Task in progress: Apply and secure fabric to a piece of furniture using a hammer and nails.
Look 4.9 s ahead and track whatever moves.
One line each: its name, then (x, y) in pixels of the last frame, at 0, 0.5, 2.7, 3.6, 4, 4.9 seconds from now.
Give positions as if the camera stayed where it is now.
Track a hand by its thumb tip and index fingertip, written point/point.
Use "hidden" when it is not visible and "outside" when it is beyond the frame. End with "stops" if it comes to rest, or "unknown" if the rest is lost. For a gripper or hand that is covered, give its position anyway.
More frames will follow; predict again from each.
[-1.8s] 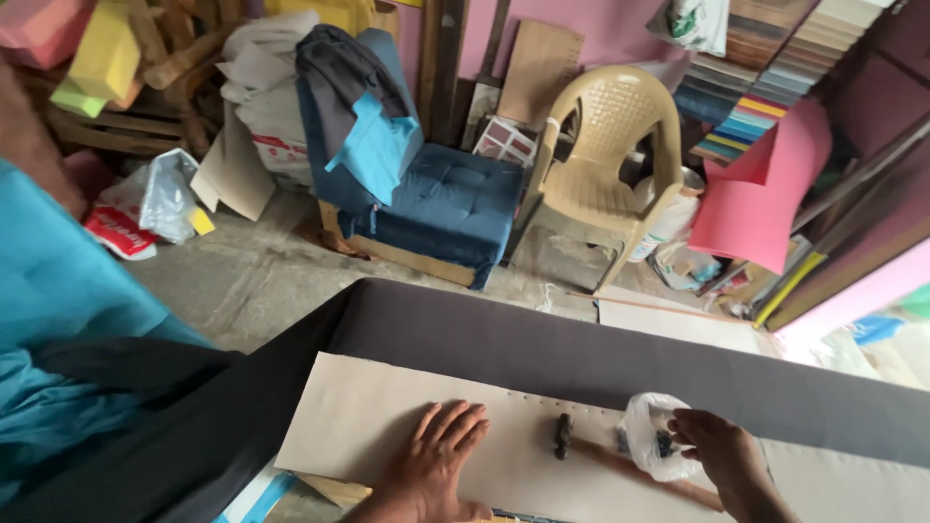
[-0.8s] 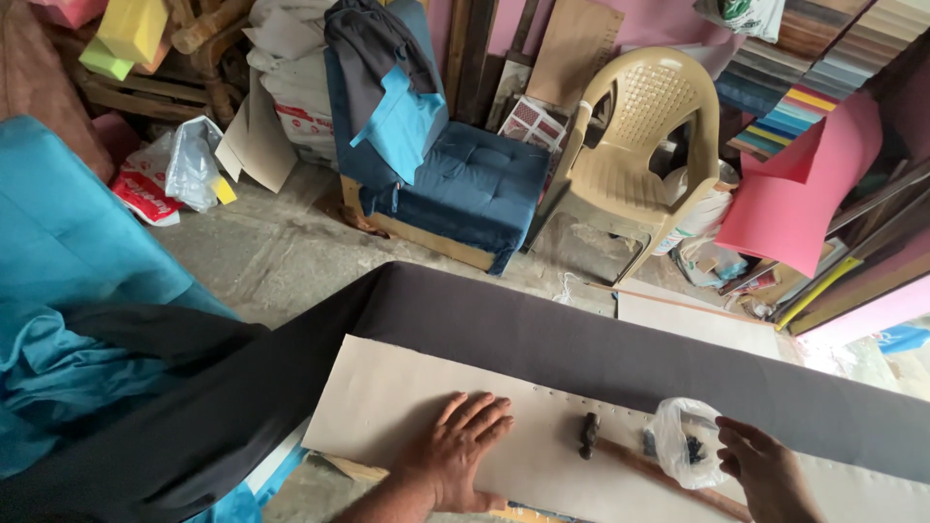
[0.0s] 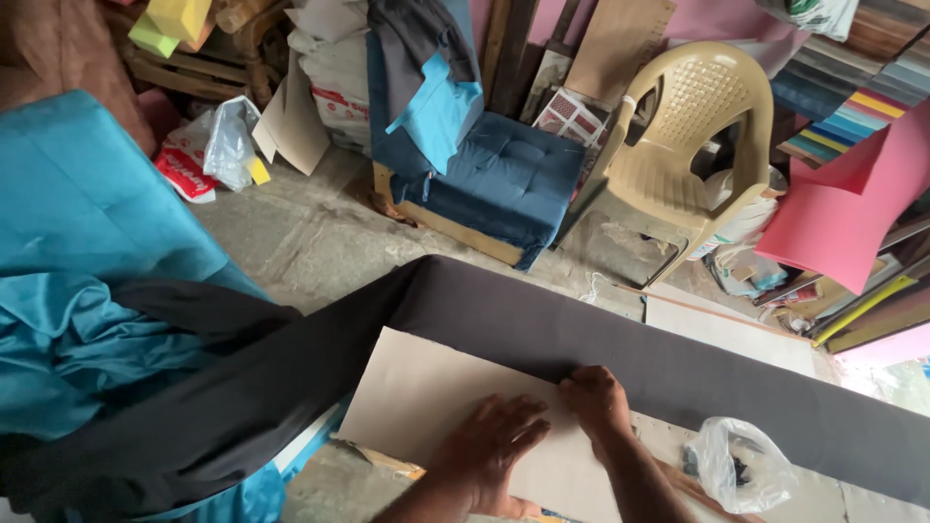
wooden-handled hammer: (679, 479) (679, 479) (604, 433) (612, 421) (600, 456) (600, 456)
left hand: (535, 514)/(541, 422) (531, 512)/(541, 423) (551, 508)/(542, 413) (554, 509)/(545, 414) (535, 500)/(532, 417) (539, 502)/(541, 414)
right hand: (564, 385)/(575, 375) (562, 383)/(571, 375) (601, 514)/(608, 472) (621, 478)/(629, 430) (681, 489)/(681, 465) (726, 454)/(721, 447)

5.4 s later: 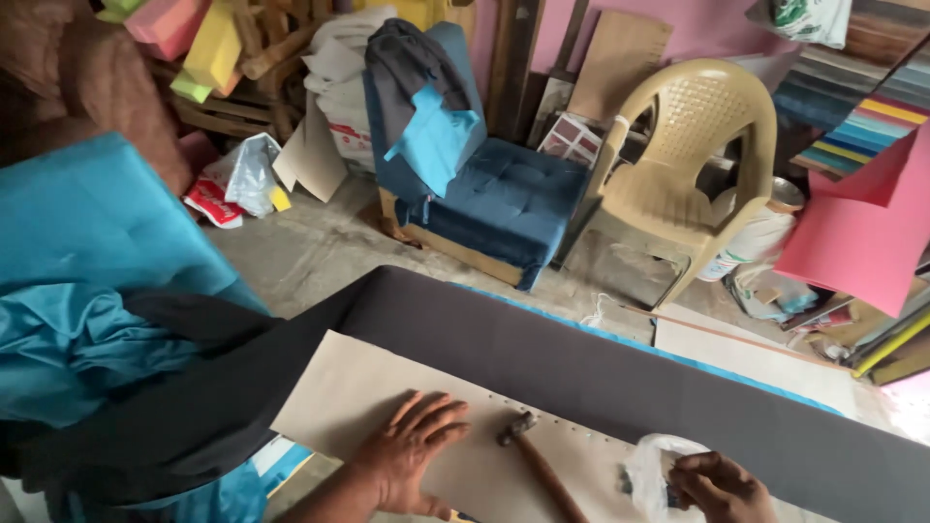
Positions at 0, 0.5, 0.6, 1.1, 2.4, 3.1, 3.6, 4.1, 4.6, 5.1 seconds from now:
wooden-handled hammer: (542, 469) (542, 469) (542, 469) (542, 469) (542, 469) (542, 469) (536, 455) (530, 439) (523, 422) (528, 454)
left hand: (450, 512)/(462, 420) (420, 514)/(444, 424) (417, 516)/(441, 424) (411, 514)/(435, 423) (415, 510)/(437, 425) (418, 496)/(436, 426) (426, 505)/(436, 421) (421, 507)/(439, 421) (421, 503)/(435, 421) (427, 509)/(437, 428)
right hand: (682, 481)/(679, 472) (500, 398)/(497, 401) (500, 402)/(497, 402) (479, 393)/(483, 392) (470, 400)/(478, 399) (534, 443)/(533, 436) unknown

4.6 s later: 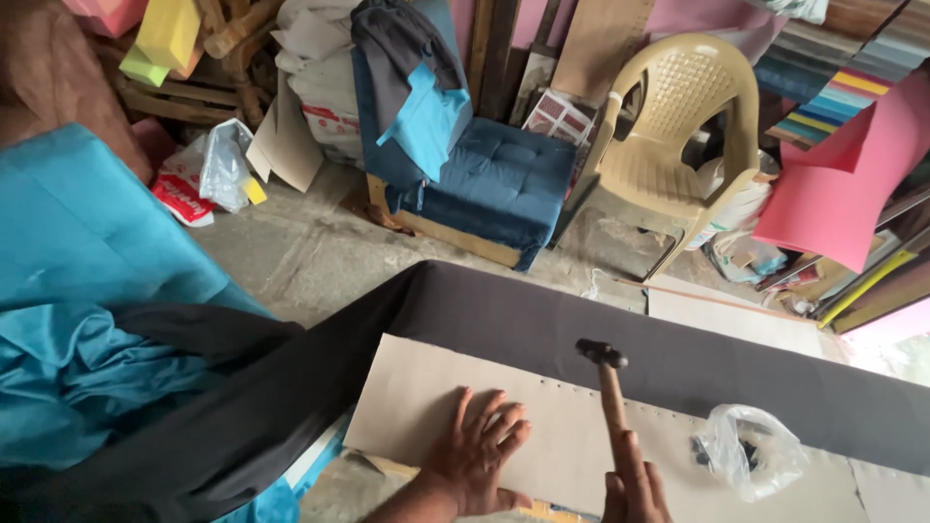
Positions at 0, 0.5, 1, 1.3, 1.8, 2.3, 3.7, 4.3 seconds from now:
wooden-handled hammer: (615, 413) (612, 443) (607, 451) stops
left hand: (529, 505)/(522, 421) (536, 510)/(525, 428) (525, 497)/(515, 421) (524, 495)/(512, 420) (528, 499)/(513, 422) (511, 508)/(529, 399) (506, 509)/(503, 402) (504, 504)/(501, 399)
right hand: (614, 475)/(632, 439) (636, 481)/(639, 448) (745, 450)/(732, 436) (724, 461)/(715, 444) (745, 447)/(742, 444) (582, 401)/(575, 398) (520, 381)/(523, 372) (522, 374)/(524, 373)

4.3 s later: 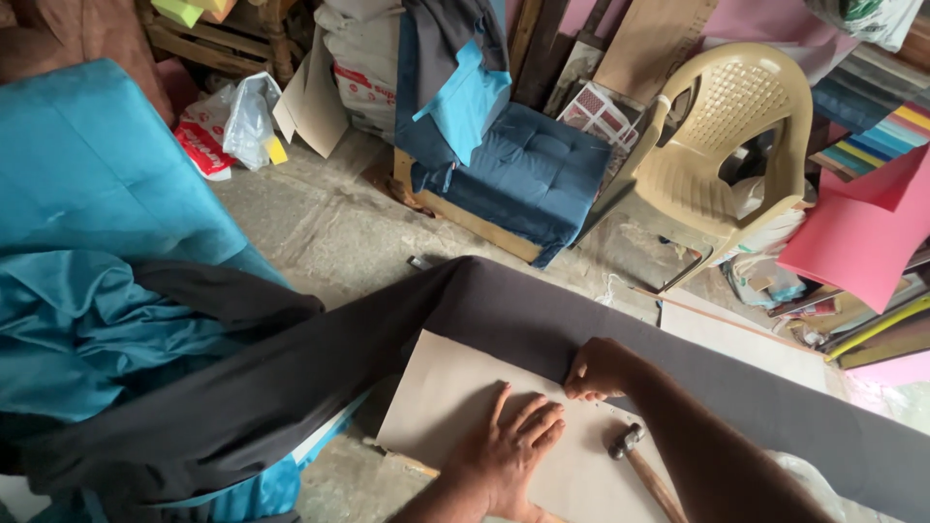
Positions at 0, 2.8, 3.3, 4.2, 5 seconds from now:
wooden-handled hammer: (648, 477) (627, 432) (649, 457) stops
left hand: outside/(555, 418) (570, 519)/(563, 432) (568, 516)/(556, 434) (576, 518)/(558, 431) (533, 498)/(546, 412)
right hand: (573, 392)/(574, 390) (660, 503)/(663, 494) (783, 503)/(784, 497) (780, 469)/(772, 470) (723, 423)/(705, 418)

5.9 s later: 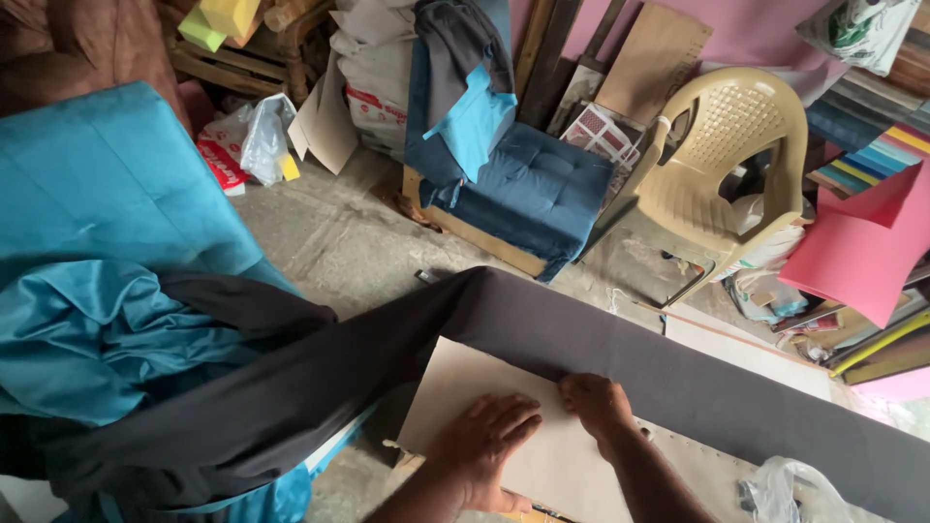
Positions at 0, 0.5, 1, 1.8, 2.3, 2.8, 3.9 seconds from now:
wooden-handled hammer: (647, 434) (647, 434) (647, 434) (647, 434) (647, 434) hidden (601, 429)
right hand: (569, 386)/(561, 391) (568, 383)/(561, 392) (566, 383)/(559, 392) (562, 392)/(557, 395) (653, 473)/(646, 462) unknown

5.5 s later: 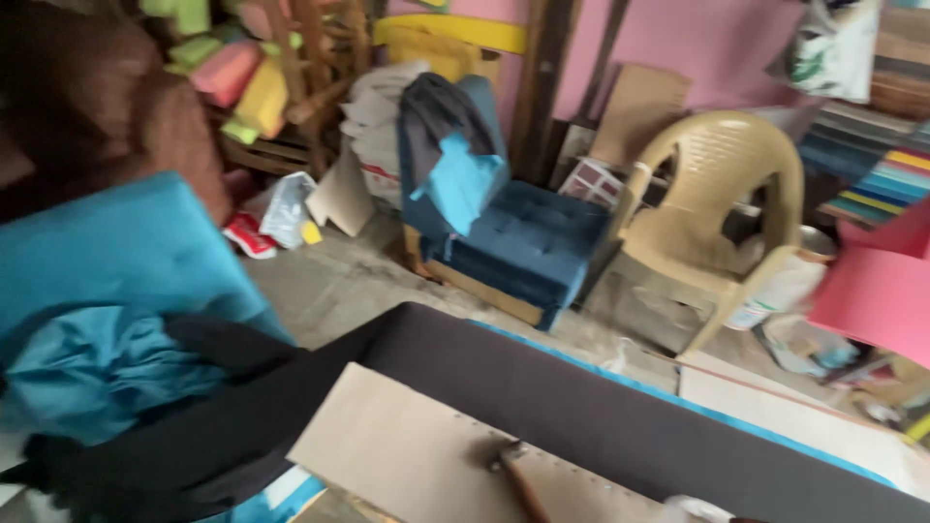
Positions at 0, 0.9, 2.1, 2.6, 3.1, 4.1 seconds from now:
wooden-handled hammer: (522, 490) (522, 490) (522, 490) (522, 490) (470, 466) (227, 355)
left hand: outside/(370, 487) (357, 493)/(397, 397) (346, 488)/(392, 394) (353, 483)/(391, 389) (343, 489)/(395, 395) (356, 489)/(387, 385)
right hand: (686, 481)/(680, 473) (447, 381)/(449, 380) (446, 383)/(442, 389) unknown

